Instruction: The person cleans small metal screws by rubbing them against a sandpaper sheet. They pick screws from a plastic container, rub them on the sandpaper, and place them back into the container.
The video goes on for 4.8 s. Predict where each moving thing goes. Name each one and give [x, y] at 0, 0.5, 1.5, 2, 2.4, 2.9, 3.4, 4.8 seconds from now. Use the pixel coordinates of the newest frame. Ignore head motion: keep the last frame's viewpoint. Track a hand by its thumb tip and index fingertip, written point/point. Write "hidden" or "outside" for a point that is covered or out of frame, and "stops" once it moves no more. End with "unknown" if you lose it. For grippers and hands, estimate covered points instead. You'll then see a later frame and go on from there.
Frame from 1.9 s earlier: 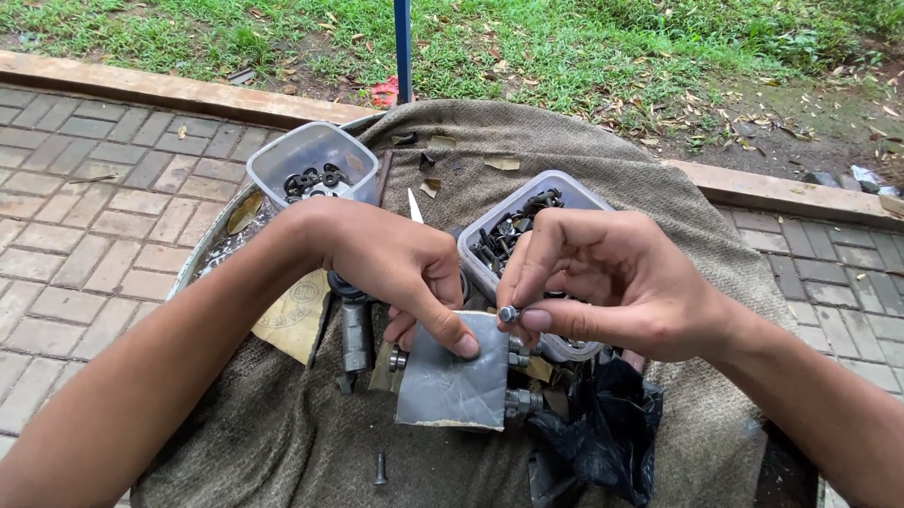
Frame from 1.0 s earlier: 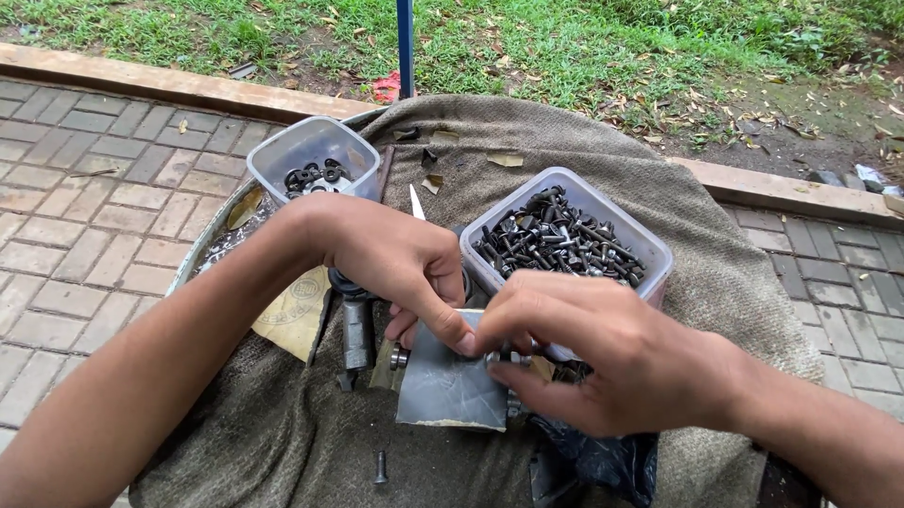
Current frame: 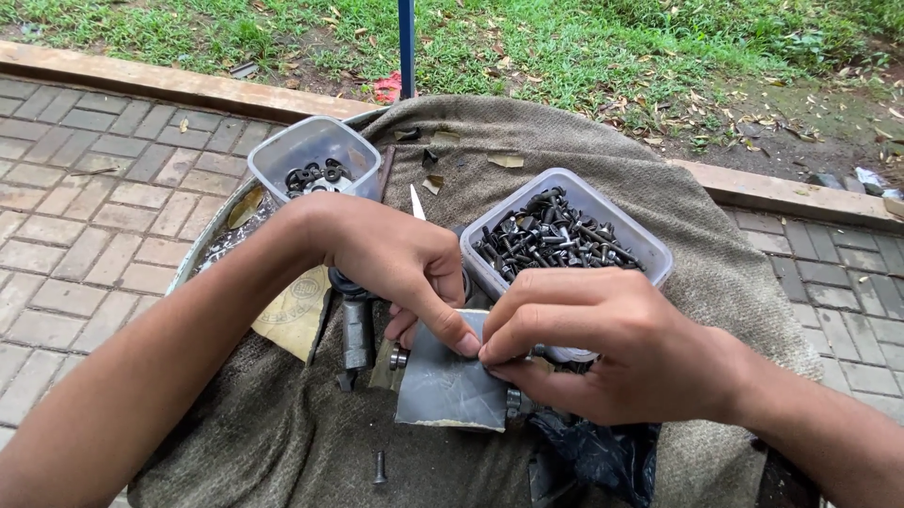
small metal screw: [487, 363] [484, 393] hidden hidden [483, 336] [487, 341] [500, 331] [503, 337]
right hand: [511, 373]/[499, 360] [507, 402]/[496, 394] [509, 368]/[504, 365] [505, 398]/[489, 395] [505, 368]/[487, 364] [517, 359]/[494, 333] [514, 351]/[493, 332] [512, 355]/[504, 329]

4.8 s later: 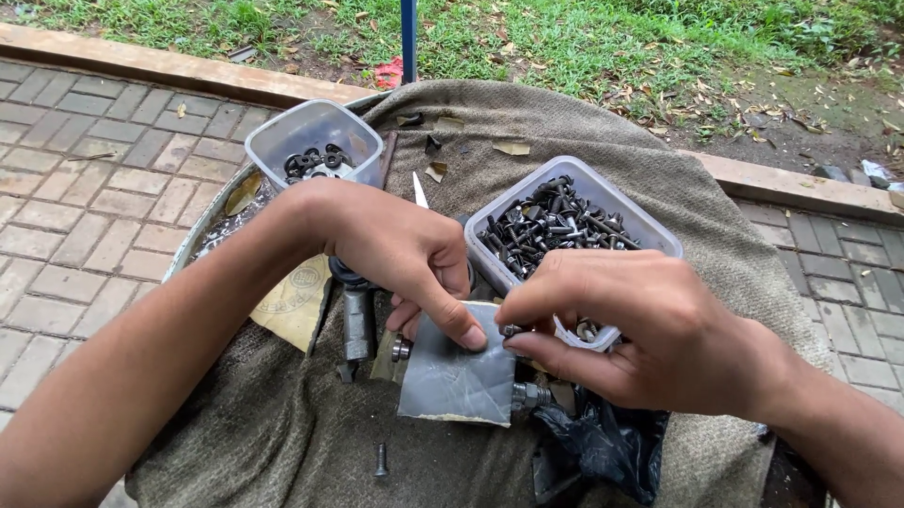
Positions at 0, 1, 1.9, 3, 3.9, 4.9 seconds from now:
small metal screw: [510, 332] [502, 336] hidden [496, 360] [491, 375] hidden
right hand: [519, 350]/[512, 324] [522, 346]/[500, 337] [509, 351]/[484, 338] [515, 372]/[488, 351] [512, 380]/[494, 370] [499, 340]/[505, 330]

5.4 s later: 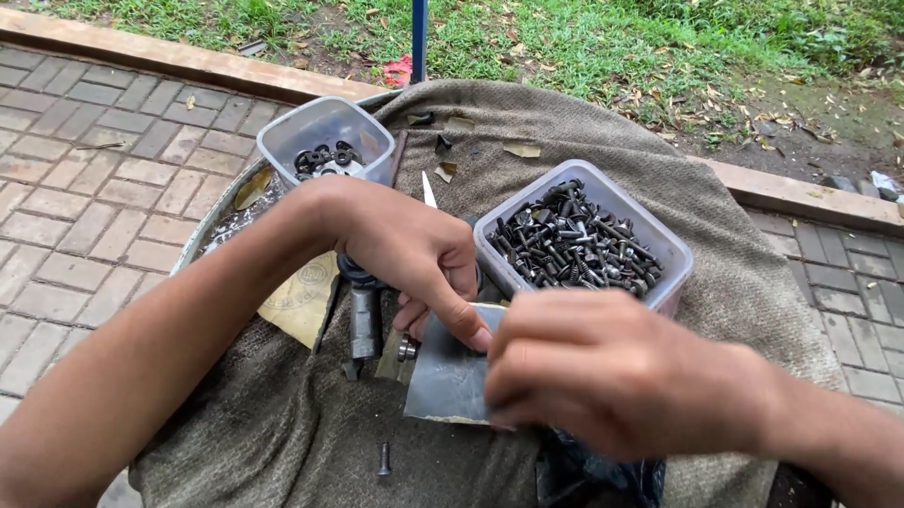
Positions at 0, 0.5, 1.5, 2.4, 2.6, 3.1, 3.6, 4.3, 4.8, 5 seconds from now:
small metal screw: hidden hidden hidden hidden hidden hidden hidden [560, 272] [608, 257] [606, 265]
grey sandpaper sheet: [462, 364] [457, 370] [456, 369] [454, 369] [456, 369] [456, 372] [455, 373] [476, 387] [500, 387] [500, 387]
left hand: [472, 352]/[411, 341] [463, 358]/[405, 339] [467, 356]/[407, 344] [463, 354]/[410, 345] [464, 353]/[407, 344] [466, 357]/[409, 346] [464, 359]/[409, 350] [492, 345]/[424, 301] [598, 302]/[587, 171] [603, 298]/[605, 249]
right hand: [503, 406]/[508, 399] [515, 359]/[503, 343] [497, 430]/[490, 427] [506, 403]/[488, 397] [501, 355]/[491, 345] [500, 399]/[495, 386] [497, 401]/[487, 399] [577, 267]/[557, 242] [625, 239]/[607, 227] [621, 246]/[604, 226]

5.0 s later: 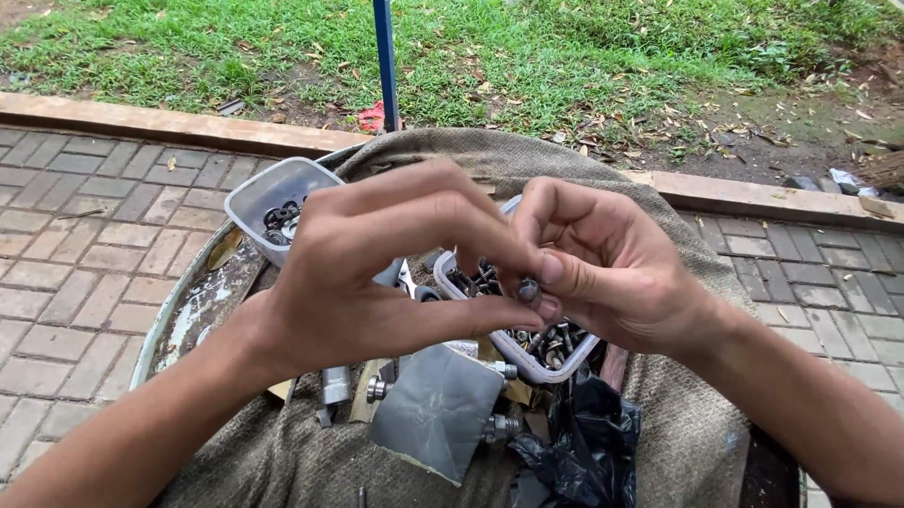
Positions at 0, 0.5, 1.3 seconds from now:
left hand: [528, 319]/[518, 277] [525, 322]/[521, 291] [518, 299]/[519, 235]
right hand: [539, 271]/[525, 253] [528, 262]/[510, 256] [562, 295]/[549, 289]

